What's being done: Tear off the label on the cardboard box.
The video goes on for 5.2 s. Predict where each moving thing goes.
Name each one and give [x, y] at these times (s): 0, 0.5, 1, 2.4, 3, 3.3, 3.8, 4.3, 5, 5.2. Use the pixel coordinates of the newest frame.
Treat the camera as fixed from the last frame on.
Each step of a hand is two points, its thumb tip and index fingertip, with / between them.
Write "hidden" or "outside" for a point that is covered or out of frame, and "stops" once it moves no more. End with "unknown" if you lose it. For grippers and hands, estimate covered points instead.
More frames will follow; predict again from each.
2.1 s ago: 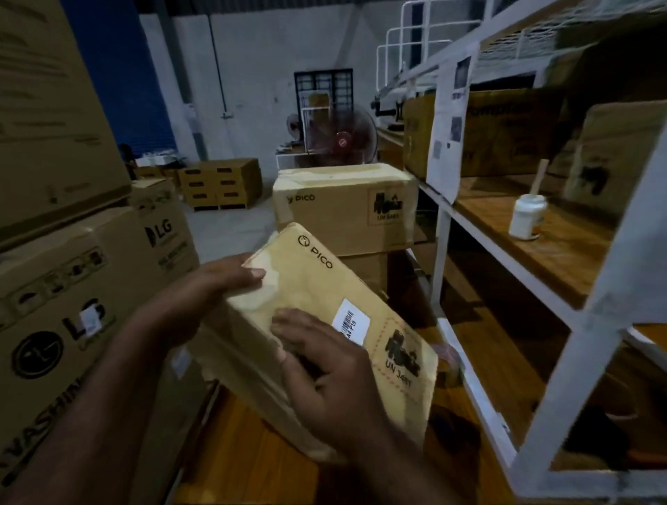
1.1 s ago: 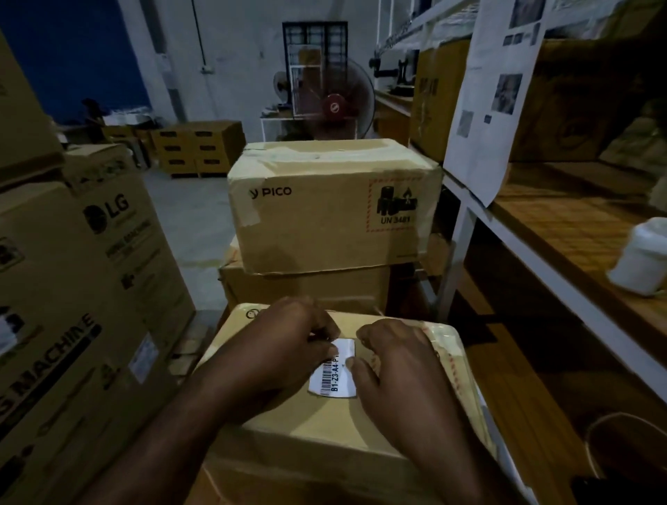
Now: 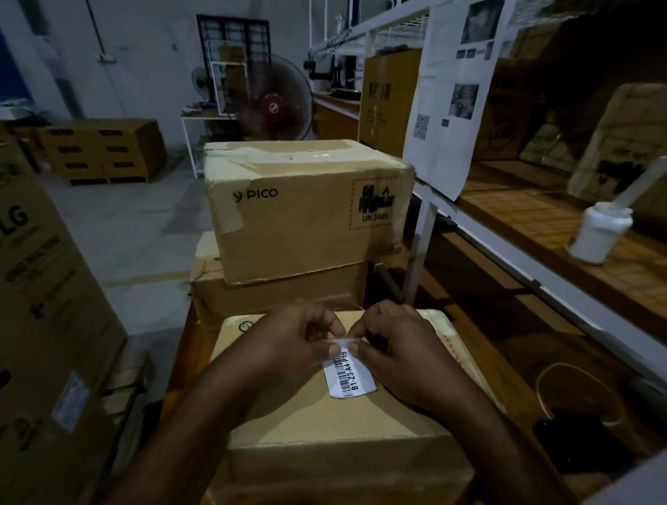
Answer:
PICO cardboard box: [349, 416] [347, 419] [348, 419] [350, 412] [342, 399] [339, 409] [339, 400] [346, 393] [345, 410] [343, 414]
white barcode label: [347, 370] [348, 371] [345, 370] [359, 330] [324, 276] stops
left hand: [335, 344]/[341, 335] [344, 359]/[341, 359] [341, 361]/[341, 357] [347, 356]/[349, 352] [324, 296]/[334, 291] [323, 293]/[324, 291] [322, 292]/[325, 291] [327, 294]/[334, 292] [326, 294]/[329, 291] [324, 296]/[326, 293]
right hand: [348, 340]/[343, 338] [359, 342]/[352, 317] [353, 371]/[360, 363] [369, 356]/[362, 324] [316, 333]/[336, 333] [345, 364]/[367, 360] [345, 349]/[362, 348] [312, 395]/[329, 344] [271, 406]/[312, 338] [343, 409]/[342, 357]

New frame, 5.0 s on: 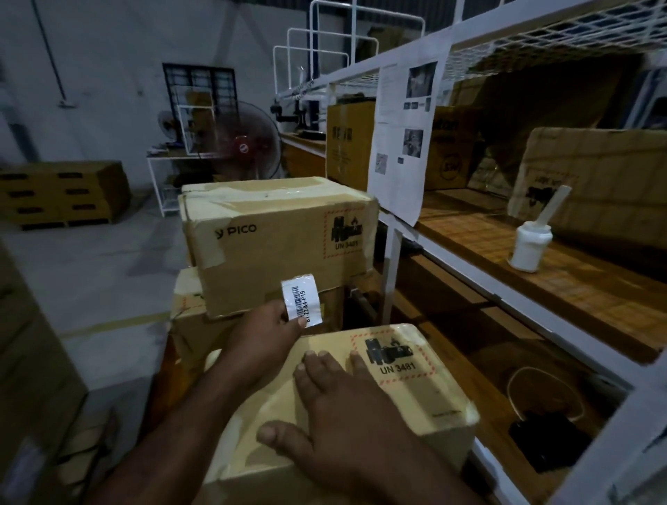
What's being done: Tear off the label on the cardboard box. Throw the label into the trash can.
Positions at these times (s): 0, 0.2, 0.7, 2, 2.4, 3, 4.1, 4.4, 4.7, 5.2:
PICO cardboard box: [331, 427] [330, 430] [323, 437] [330, 413] [385, 248] [325, 45] [272, 153] stops
white barcode label: [302, 301] [301, 302] [301, 302] [218, 316] [65, 54] outside [167, 119] [205, 185] [167, 298] outside
left hand: [306, 318]/[309, 316] [305, 319]/[306, 317] [303, 320]/[304, 317] [231, 337]/[231, 326] [161, 123]/[125, 166] outside [172, 150]/[163, 144] [218, 223]/[216, 220] [151, 339]/[163, 340] outside
right hand: [261, 426]/[296, 361] [330, 416]/[325, 375] [335, 398]/[334, 359] [384, 334]/[406, 301] [499, 167]/[545, 103] [449, 78]/outside [276, 172]/[279, 154] [217, 197]/[209, 183] [180, 303]/[167, 296] outside

